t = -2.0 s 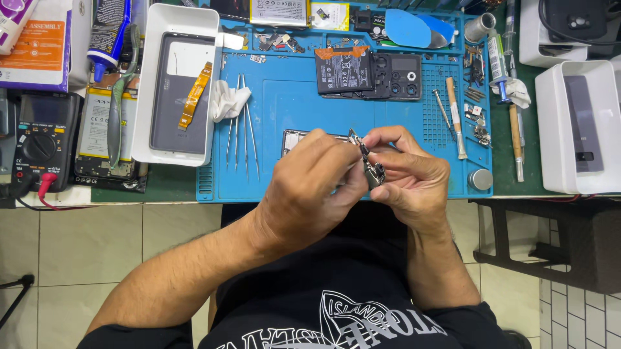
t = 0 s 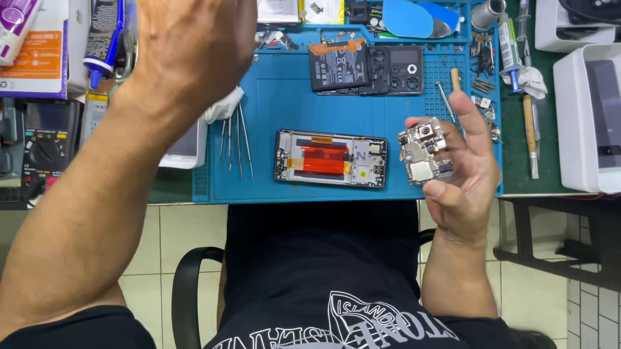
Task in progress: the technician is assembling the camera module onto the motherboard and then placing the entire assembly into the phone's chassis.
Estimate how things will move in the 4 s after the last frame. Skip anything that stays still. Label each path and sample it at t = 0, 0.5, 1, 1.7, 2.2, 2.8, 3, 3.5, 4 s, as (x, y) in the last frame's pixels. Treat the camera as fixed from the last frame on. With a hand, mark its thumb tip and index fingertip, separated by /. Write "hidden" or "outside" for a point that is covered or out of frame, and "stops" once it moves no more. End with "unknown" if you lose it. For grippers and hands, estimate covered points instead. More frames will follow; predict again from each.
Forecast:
phone motherboard with camera module: (425, 151) (400, 168) (383, 172) (393, 168) (376, 161) (373, 159) (369, 159) (368, 155) (366, 154)
left hand: (231, 2)/(244, 0) (388, 211)/(385, 135) (368, 201)/(373, 133) (354, 207)/(358, 127) (341, 199)/(331, 130) (341, 195)/(334, 131) (347, 191)/(344, 132) (355, 184)/(357, 127) (354, 178)/(353, 128)
right hand: (427, 184)/(456, 97) (402, 203)/(440, 110) (388, 210)/(416, 131) (389, 196)/(407, 144) (379, 189)/(388, 135) (378, 187)/(385, 133) (375, 187)/(380, 133) (372, 185)/(377, 129) (369, 182)/(376, 128)

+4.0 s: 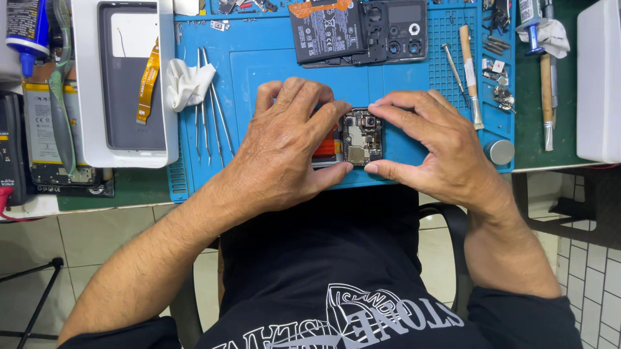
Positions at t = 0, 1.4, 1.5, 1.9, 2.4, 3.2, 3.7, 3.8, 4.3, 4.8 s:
right hand: (366, 169)/(372, 106) (366, 169)/(370, 106) (364, 168)/(369, 106) (362, 169)/(374, 100) (360, 171)/(383, 122) (360, 171)/(374, 126) (360, 172)/(374, 125) (360, 172)/(374, 125) (364, 174)/(380, 117) (372, 167)/(380, 116)

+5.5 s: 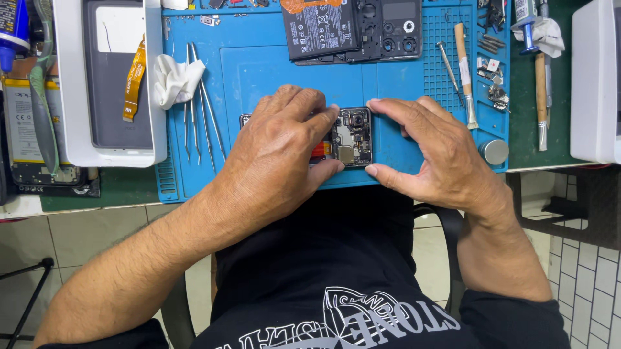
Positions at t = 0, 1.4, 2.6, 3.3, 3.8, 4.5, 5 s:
left hand: (340, 170)/(335, 113) (339, 169)/(337, 112) (338, 169)/(336, 116) (337, 169)/(329, 127) (337, 169)/(335, 116) (338, 171)/(327, 121) (336, 170)/(335, 109)
right hand: (366, 168)/(376, 102) (364, 168)/(366, 127) (364, 169)/(366, 129) (363, 168)/(364, 128) (362, 169)/(366, 129) (355, 180)/(359, 106) (345, 179)/(344, 103)

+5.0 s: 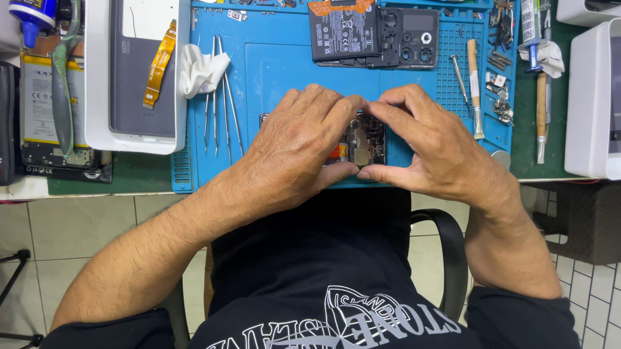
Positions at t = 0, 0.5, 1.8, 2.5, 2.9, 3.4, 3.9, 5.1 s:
straight metal tweezers: (228, 99) (228, 99) (228, 99) (268, 82) (296, 71) (327, 61) (340, 61) (342, 63)
left hand: (354, 169)/(360, 109) (354, 165)/(362, 104) (358, 170)/(355, 118) (231, 113)/(230, 125) (267, 108)/(269, 96) (336, 94)/(332, 98) (346, 97)/(341, 99) (346, 98)/(342, 98)
right hand: (360, 178)/(367, 104) (356, 172)/(363, 111) (359, 174)/(363, 115) stops

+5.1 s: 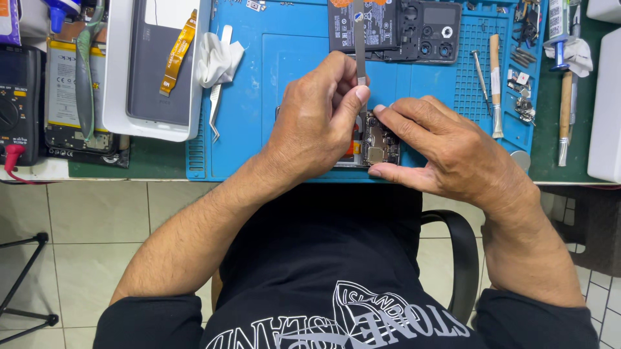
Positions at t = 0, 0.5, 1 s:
right hand: (372, 172)/(380, 111) (372, 176)/(384, 117) (378, 168)/(374, 134)

